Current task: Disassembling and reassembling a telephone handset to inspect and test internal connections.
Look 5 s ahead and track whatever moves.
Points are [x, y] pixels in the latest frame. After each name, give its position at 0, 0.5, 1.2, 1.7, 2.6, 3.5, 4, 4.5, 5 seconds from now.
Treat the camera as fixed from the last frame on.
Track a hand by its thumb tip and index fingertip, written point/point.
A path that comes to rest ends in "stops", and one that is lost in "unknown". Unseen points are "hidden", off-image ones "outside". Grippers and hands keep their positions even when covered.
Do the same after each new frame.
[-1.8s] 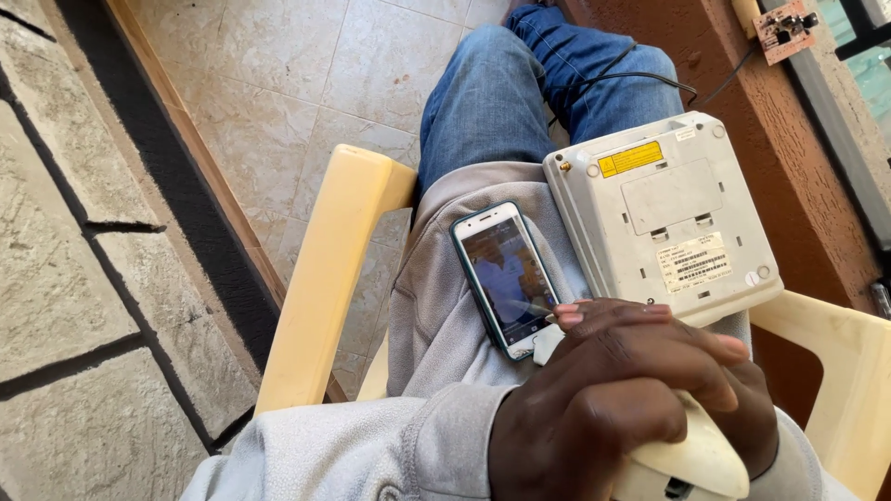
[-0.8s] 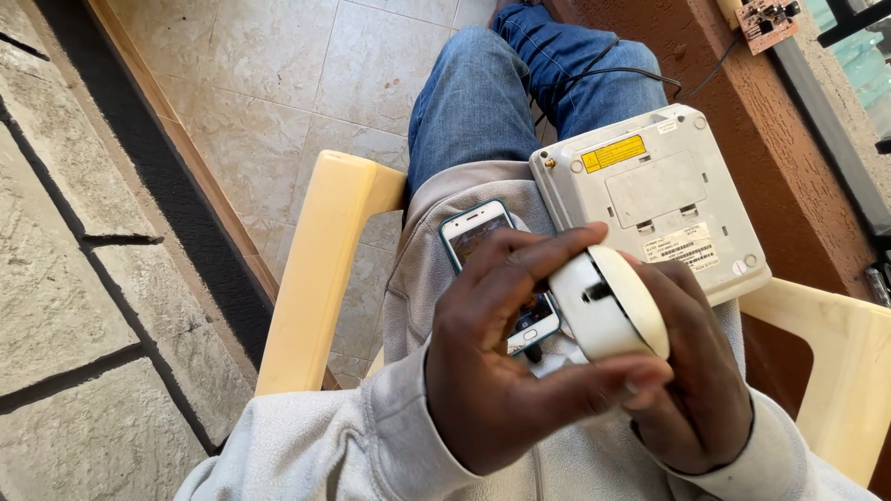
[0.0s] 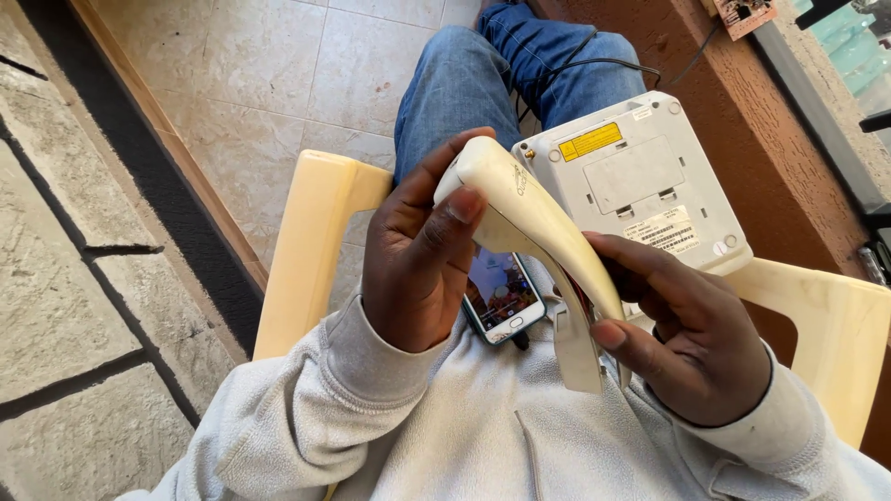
cream handset body with wiring: [536, 257] [529, 249] [540, 239] [562, 292] [601, 375] [593, 367] [580, 332] [582, 317] [586, 326]
curved cream handset cover: [554, 234] [554, 227] [564, 222] [798, 125] [746, 356] [645, 353] [633, 304] [626, 291] [626, 303]
left hand: [469, 195]/[481, 136] [443, 177]/[463, 129] [447, 173]/[462, 121] [471, 185]/[502, 151] [573, 275]/[600, 243] [531, 234]/[562, 206] [508, 207]/[532, 179] [531, 235]/[539, 182] [521, 226]/[534, 182]
right hand: [601, 334]/[591, 237] [594, 363]/[581, 222] [604, 328]/[611, 216] [733, 285]/[708, 177] [691, 313]/[699, 284] [624, 352]/[620, 299] [666, 322]/[622, 254] [624, 331]/[610, 245] [628, 337]/[608, 243]

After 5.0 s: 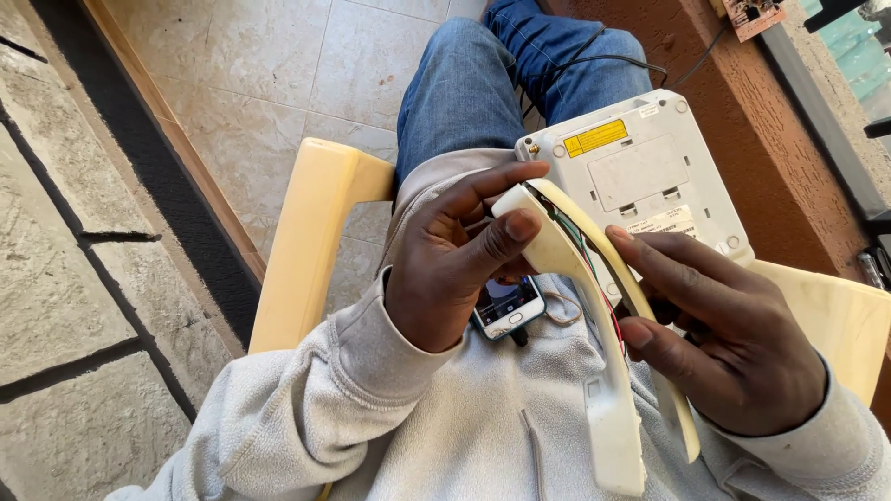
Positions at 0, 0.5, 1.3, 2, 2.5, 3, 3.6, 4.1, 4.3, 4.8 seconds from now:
cream handset body with wiring: [592, 317] [574, 326] [561, 310] [585, 368] [576, 371] [569, 363] [579, 328] [571, 324] [572, 326] [566, 313]
curved cream handset cover: [633, 295] [667, 301] [655, 295] [704, 256] [682, 251] [672, 251] [661, 280] [714, 253] [737, 251] [786, 198]
left hand: [530, 213]/[543, 170] [524, 208]/[557, 171] [523, 205]/[545, 167] [570, 260]/[610, 235] [577, 258]/[609, 239] [563, 244]/[592, 230] [562, 252]/[577, 212] [555, 233]/[579, 200] [557, 236]/[577, 200] [536, 219]/[556, 185]
right hand: [634, 329]/[616, 234] [661, 337]/[643, 234] [651, 326]/[640, 229] [660, 282]/[663, 203] [623, 273]/[647, 204] [620, 271]/[646, 204] [657, 269]/[646, 199] [726, 213]/[697, 173] [759, 213]/[719, 194] outside/[865, 210]

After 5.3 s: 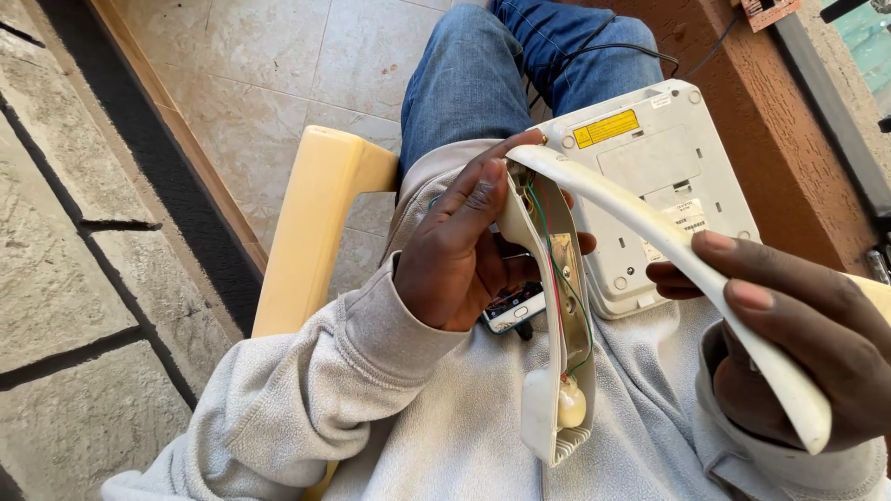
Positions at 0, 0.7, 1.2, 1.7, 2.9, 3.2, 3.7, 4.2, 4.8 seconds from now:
cream handset body with wiring: [560, 299] [537, 270] [543, 251] [538, 237] [544, 242] [553, 237] [683, 169] [719, 156] [687, 161]
curved cream handset cover: [682, 253] [569, 237] [558, 217] [562, 208] [561, 214] [571, 214] [715, 156] [751, 144] [717, 152]
left hand: [496, 171]/[538, 141] [450, 137]/[476, 110] [496, 180]/[499, 119] [526, 200]/[516, 114] [473, 186]/[473, 118] [472, 179]/[479, 119] [534, 213]/[471, 73] [485, 196]/[493, 124] [496, 192]/[497, 160]
right hand: [742, 326]/[749, 287] [622, 437]/[612, 286] [576, 317]/[584, 226] [571, 328]/[596, 226] [564, 350]/[609, 227] [565, 367]/[617, 225] [630, 316]/[729, 171] [656, 288]/[755, 143] [636, 286]/[731, 153]

